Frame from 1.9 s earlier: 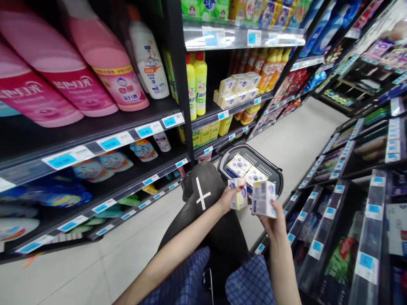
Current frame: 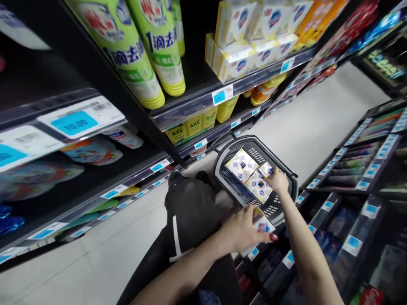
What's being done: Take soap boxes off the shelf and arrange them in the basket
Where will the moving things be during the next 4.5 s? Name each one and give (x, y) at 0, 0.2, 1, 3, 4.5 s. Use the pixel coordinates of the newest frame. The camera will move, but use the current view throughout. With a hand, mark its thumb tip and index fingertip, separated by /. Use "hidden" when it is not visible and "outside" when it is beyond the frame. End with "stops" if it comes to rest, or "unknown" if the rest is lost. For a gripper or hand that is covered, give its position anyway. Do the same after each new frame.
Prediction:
white and yellow soap box: (266, 170) (259, 167) stops
white and yellow soap box: (259, 229) (261, 229) (264, 224) (253, 218) (265, 246)
left hand: (274, 239)/(258, 211) (276, 234)/(262, 209) (275, 230)/(261, 207) (254, 190)/(266, 205) (263, 229)/(273, 242)
right hand: (265, 177)/(271, 169) (258, 173)/(264, 166) (254, 170)/(260, 163) (279, 223)/(285, 193) (252, 281)/(288, 243)

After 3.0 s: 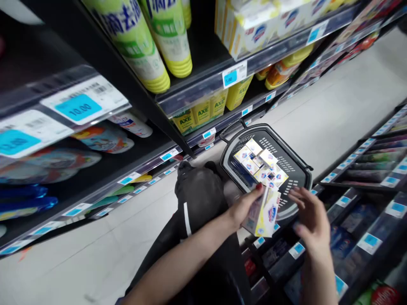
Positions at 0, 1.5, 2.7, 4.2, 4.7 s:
white and yellow soap box: (263, 211) (269, 222) (259, 172) (265, 172) (262, 171)
left hand: (267, 183)/(279, 199) (274, 222)/(284, 236) (264, 218)/(256, 205) (261, 227)/(253, 214) unknown
right hand: (293, 218)/(302, 187) (260, 271)/(301, 239) (252, 177)/(267, 167) (261, 169)/(275, 163) outside

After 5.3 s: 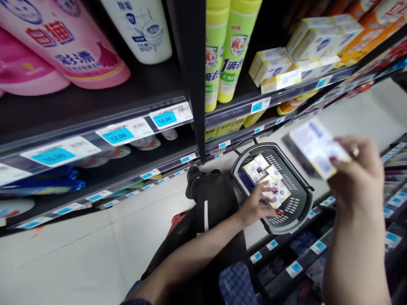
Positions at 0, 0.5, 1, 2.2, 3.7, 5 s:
white and yellow soap box: (317, 148) (309, 269) hidden (287, 192) (273, 193) (275, 201)
left hand: (282, 217)/(273, 185) (292, 285)/(306, 237) (287, 280)/(310, 257) (268, 236)/(261, 224) (267, 236)/(262, 223) unknown
right hand: (300, 172)/(306, 159) (332, 285)/(330, 266) unknown

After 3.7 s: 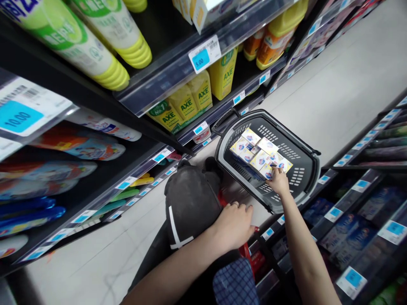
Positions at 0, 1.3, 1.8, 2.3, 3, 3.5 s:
white and yellow soap box: (270, 169) (269, 179) (269, 179) hidden hidden hidden
white and yellow soap box: (213, 10) outside (246, 109) (269, 235) (268, 230) (265, 238)
right hand: (267, 179)/(271, 167) outside unknown

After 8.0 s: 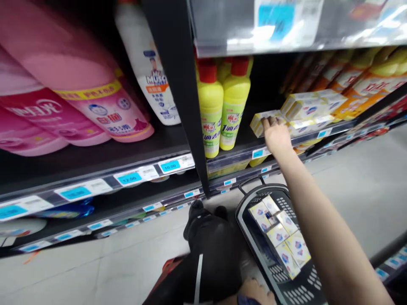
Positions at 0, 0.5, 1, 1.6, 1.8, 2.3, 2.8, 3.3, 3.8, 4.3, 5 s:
white and yellow soap box: (272, 124) (312, 200) outside outside outside outside outside outside (313, 267) (304, 257) (303, 256)
left hand: outside/(273, 303) (293, 288)/(289, 284) outside outside outside outside outside outside outside stops
right hand: (269, 126)/(264, 120) (317, 203)/(321, 176) outside outside outside outside outside outside (319, 264)/(320, 271) (308, 256)/(308, 259) (305, 254)/(306, 256)

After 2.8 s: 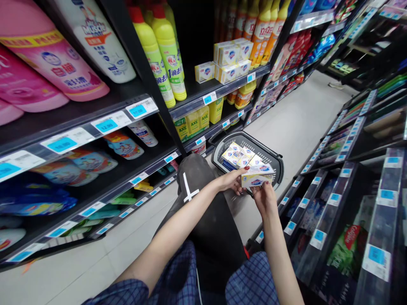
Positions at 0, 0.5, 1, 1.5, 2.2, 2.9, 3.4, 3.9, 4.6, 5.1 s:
white and yellow soap box: (257, 176) (277, 178) (267, 169) (263, 170) (263, 169) stops
white and yellow soap box: (205, 71) (205, 71) (205, 71) (205, 71) (205, 71) (205, 71) (203, 71) (216, 81) (220, 248) (229, 256)
left hand: (250, 166)/(250, 183) (247, 191)/(240, 188) (243, 190)/(239, 186) (243, 190)/(239, 186) (243, 189)/(239, 186) (243, 194)/(240, 191) unknown
right hand: (265, 180)/(259, 174) (279, 178)/(279, 180) (270, 166)/(271, 170) (265, 167)/(266, 170) (263, 167)/(265, 169) (258, 140)/(260, 139) (203, 70)/(197, 63) (214, 78)/(213, 64) (235, 278)/(247, 237) (228, 260)/(224, 223)

